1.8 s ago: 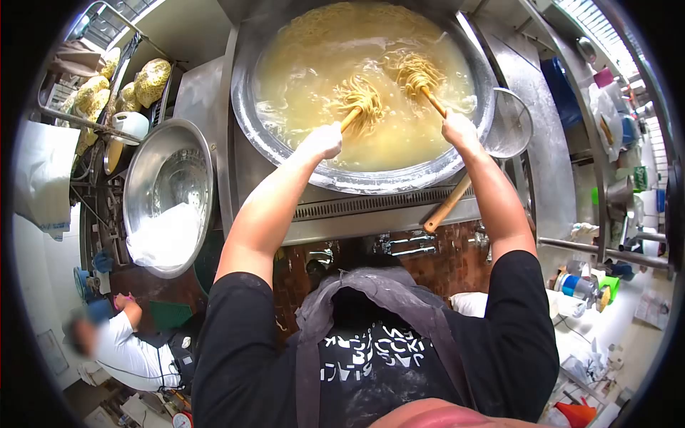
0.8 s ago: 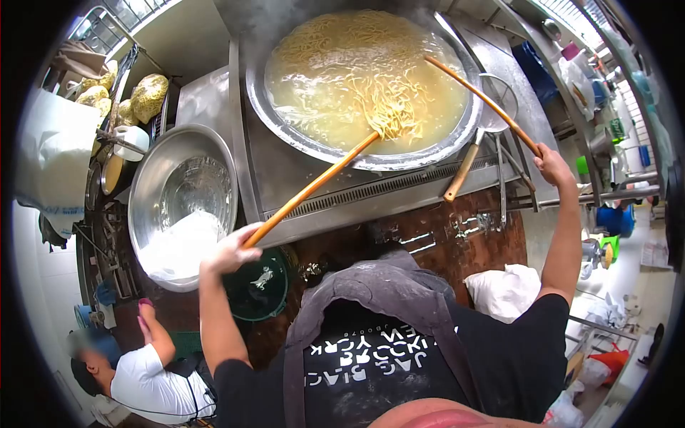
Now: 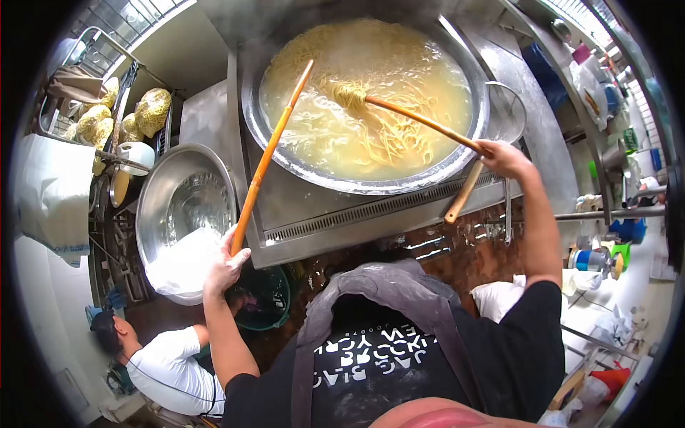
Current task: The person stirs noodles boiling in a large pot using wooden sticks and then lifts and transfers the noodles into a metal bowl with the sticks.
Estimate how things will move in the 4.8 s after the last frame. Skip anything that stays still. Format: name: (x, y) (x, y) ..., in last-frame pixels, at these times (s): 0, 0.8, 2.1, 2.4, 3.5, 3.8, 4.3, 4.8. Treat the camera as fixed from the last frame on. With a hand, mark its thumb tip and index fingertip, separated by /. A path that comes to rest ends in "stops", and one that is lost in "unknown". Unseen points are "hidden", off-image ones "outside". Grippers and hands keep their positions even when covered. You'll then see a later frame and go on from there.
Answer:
long wooden stick: (265, 158) (261, 156) (286, 198) (252, 200) (274, 192) (246, 182) (299, 141) (259, 171)
long wooden stick: (428, 122) (406, 58) (410, 132) (365, 119) (382, 98) (363, 119) (435, 117) (441, 113)
left hand: (249, 252)/(241, 229) (256, 247)/(244, 223) (257, 279)/(256, 249) (245, 290)/(235, 262) (266, 290)/(255, 262) (250, 275)/(238, 248) (281, 186)/(282, 160) (246, 223)/(243, 192)
right hand: (485, 160)/(476, 145) (439, 74)/(431, 71) (441, 181)/(438, 164) (404, 164)/(401, 148) (410, 113)/(408, 111) (390, 148)/(390, 140) (505, 175)/(497, 158) (510, 182)/(503, 159)

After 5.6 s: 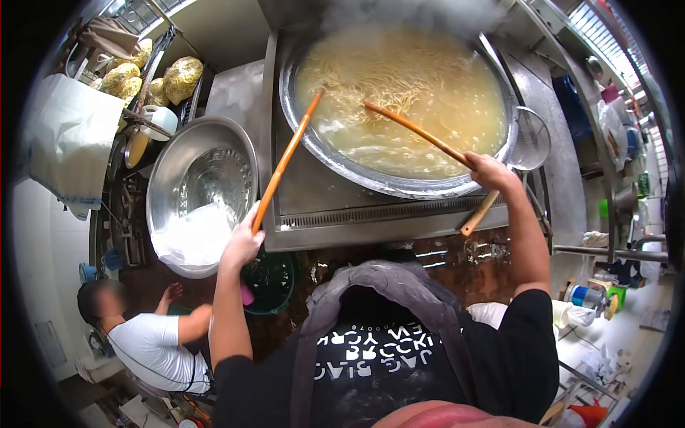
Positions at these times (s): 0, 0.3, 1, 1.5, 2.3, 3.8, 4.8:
long wooden stick: (283, 164) (312, 161) (306, 176) (292, 172) (303, 173) (311, 165) (309, 185)
long wooden stick: (425, 135) (464, 136) (457, 142) (395, 133) (407, 133) (437, 124) (463, 144)
left hand: (262, 233)/(259, 202) (285, 212)/(287, 183) (282, 236)/(281, 206) (277, 229)/(274, 200) (286, 227)/(285, 198) (296, 217)/(293, 189) (276, 256)/(278, 226)
right hand: (474, 169)/(469, 163) (526, 206)/(517, 184) (520, 215)/(511, 192) (435, 185)/(434, 168) (451, 183)/(447, 166) (497, 187)/(489, 169) (518, 207)/(508, 184)

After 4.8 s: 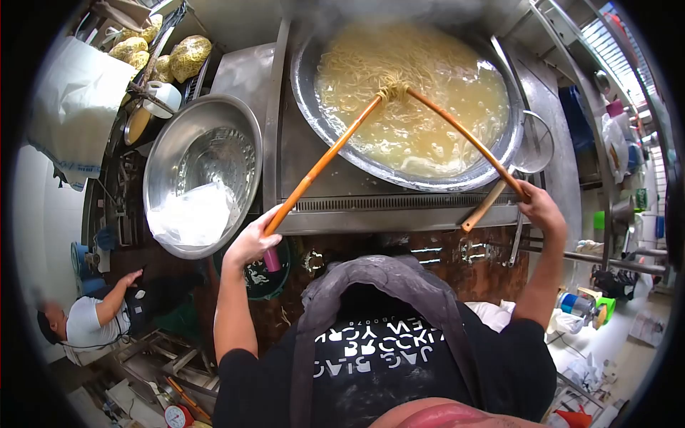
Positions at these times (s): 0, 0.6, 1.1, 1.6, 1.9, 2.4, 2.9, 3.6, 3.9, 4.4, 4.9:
long wooden stick: (319, 167) (321, 161) (270, 168) (308, 169) (271, 179) (273, 157) (347, 158) (427, 119) (372, 156) (287, 212) (338, 183)
long wooden stick: (474, 140) (475, 139) (394, 142) (491, 164) (427, 161) (438, 167) (536, 222) (479, 112) (531, 158) (435, 175) (487, 230)
left hand: (280, 238)/(284, 207) (294, 219)/(297, 190) (245, 261)/(238, 228) (273, 235)/(278, 204) (240, 266)/(237, 232) (242, 218)/(243, 188) (308, 178)/(325, 164) (417, 132)/(415, 129) (331, 200)/(341, 173) (254, 295)/(250, 261) (313, 220)/(320, 205)
right hand: (523, 205)/(514, 183) (523, 209)/(518, 186) (422, 189)/(419, 174) (542, 240)/(540, 221) (444, 203)/(449, 191) (488, 238)/(487, 222) (557, 285)/(564, 269) (491, 127)/(489, 127) (562, 214)/(563, 207) (458, 223)/(458, 212) (507, 309)/(512, 290)

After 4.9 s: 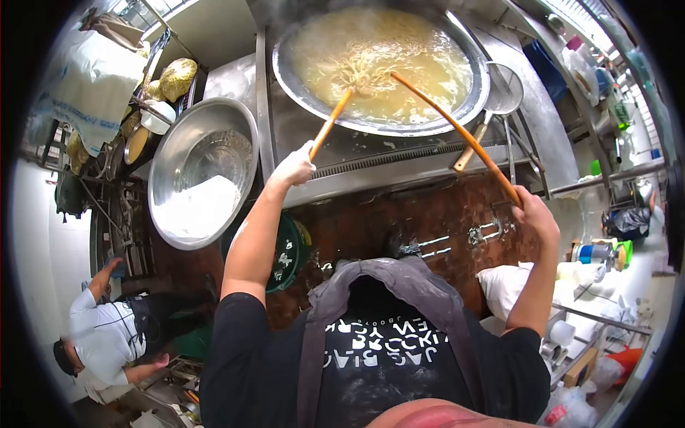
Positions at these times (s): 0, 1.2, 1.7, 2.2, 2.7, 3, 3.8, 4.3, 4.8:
long wooden stick: (326, 128) (417, 99) (402, 107) (406, 120) (429, 117) (420, 125) (255, 175) (228, 189) (209, 183)
long wooden stick: (468, 137) (523, 81) (486, 85) (505, 85) (522, 88) (472, 97) (400, 89) (251, 164) (224, 176)
left hand: (310, 165)/(314, 152) (332, 182)/(332, 155) (324, 209)/(313, 183) (319, 241)/(313, 211) (334, 236)/(325, 207) (334, 248)/(319, 220) (268, 263)/(251, 239) (307, 219)/(292, 207) (292, 227)/(278, 217)
right hand: (516, 209)/(514, 190) (543, 163)/(536, 146) (476, 147)/(470, 137) (500, 164)/(491, 151) (528, 165)/(521, 151) (455, 147)/(454, 138) (480, 161)/(473, 140) (347, 194)/(349, 180) (325, 207)/(323, 198)

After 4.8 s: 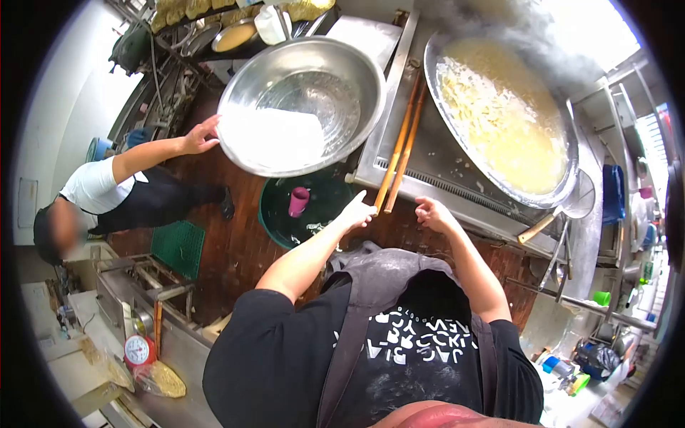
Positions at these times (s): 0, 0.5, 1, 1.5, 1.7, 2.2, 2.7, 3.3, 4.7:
long wooden stick: (398, 148) (398, 148) (410, 153) (408, 157) (412, 157) (451, 191) (409, 187) (390, 156) (551, 140)
long wooden stick: (408, 150) (408, 150) (415, 154) (413, 158) (417, 158) (453, 181) (473, 186) (461, 153) (599, 184)
left hand: (376, 211)/(361, 191) (402, 203)/(388, 172) (372, 207)/(364, 179) (368, 207)/(360, 180) (373, 209)/(364, 193) (425, 187)/(432, 197) (364, 227)/(354, 229) (347, 224)/(338, 223) (449, 189)/(443, 161)
right hand: (416, 211)/(415, 201) (426, 211)/(422, 182) outside outside (473, 12)/outside (419, 176)/(418, 189) (465, 236)/(471, 227) (456, 232)/(462, 224) (580, 221)/(579, 211)

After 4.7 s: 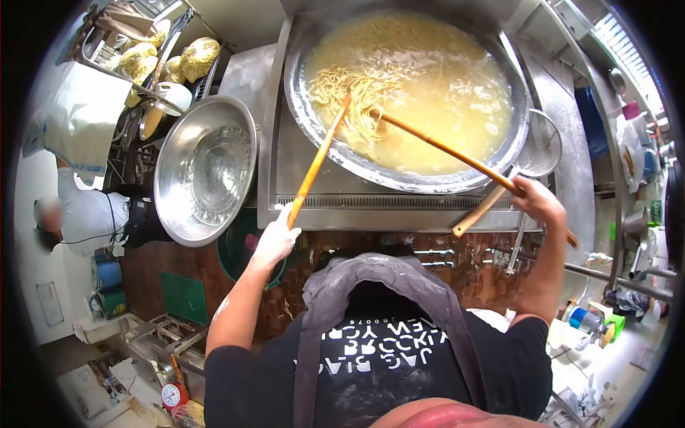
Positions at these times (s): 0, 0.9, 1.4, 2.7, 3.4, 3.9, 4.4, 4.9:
long wooden stick: (316, 166) (279, 194) (294, 179) (323, 179) (301, 167) (323, 169) (327, 163) (328, 182)
long wooden stick: (484, 169) (413, 162) (408, 140) (487, 176) (476, 159) (478, 139) (497, 139) (439, 107)
left hand: (300, 230)/(291, 202) (275, 247)/(273, 227) (296, 209)/(290, 187) (312, 219)/(311, 193) (301, 195)/(295, 174) (298, 233)/(298, 209) (327, 201)/(319, 178) (315, 253)/(308, 226)
right hand: (515, 203)/(512, 187) (437, 197)/(440, 185) (429, 176)/(434, 169) (522, 225)/(524, 213) (509, 198)/(509, 185) (504, 174)/(506, 167) (530, 175)/(525, 162) (456, 125)/(454, 114)

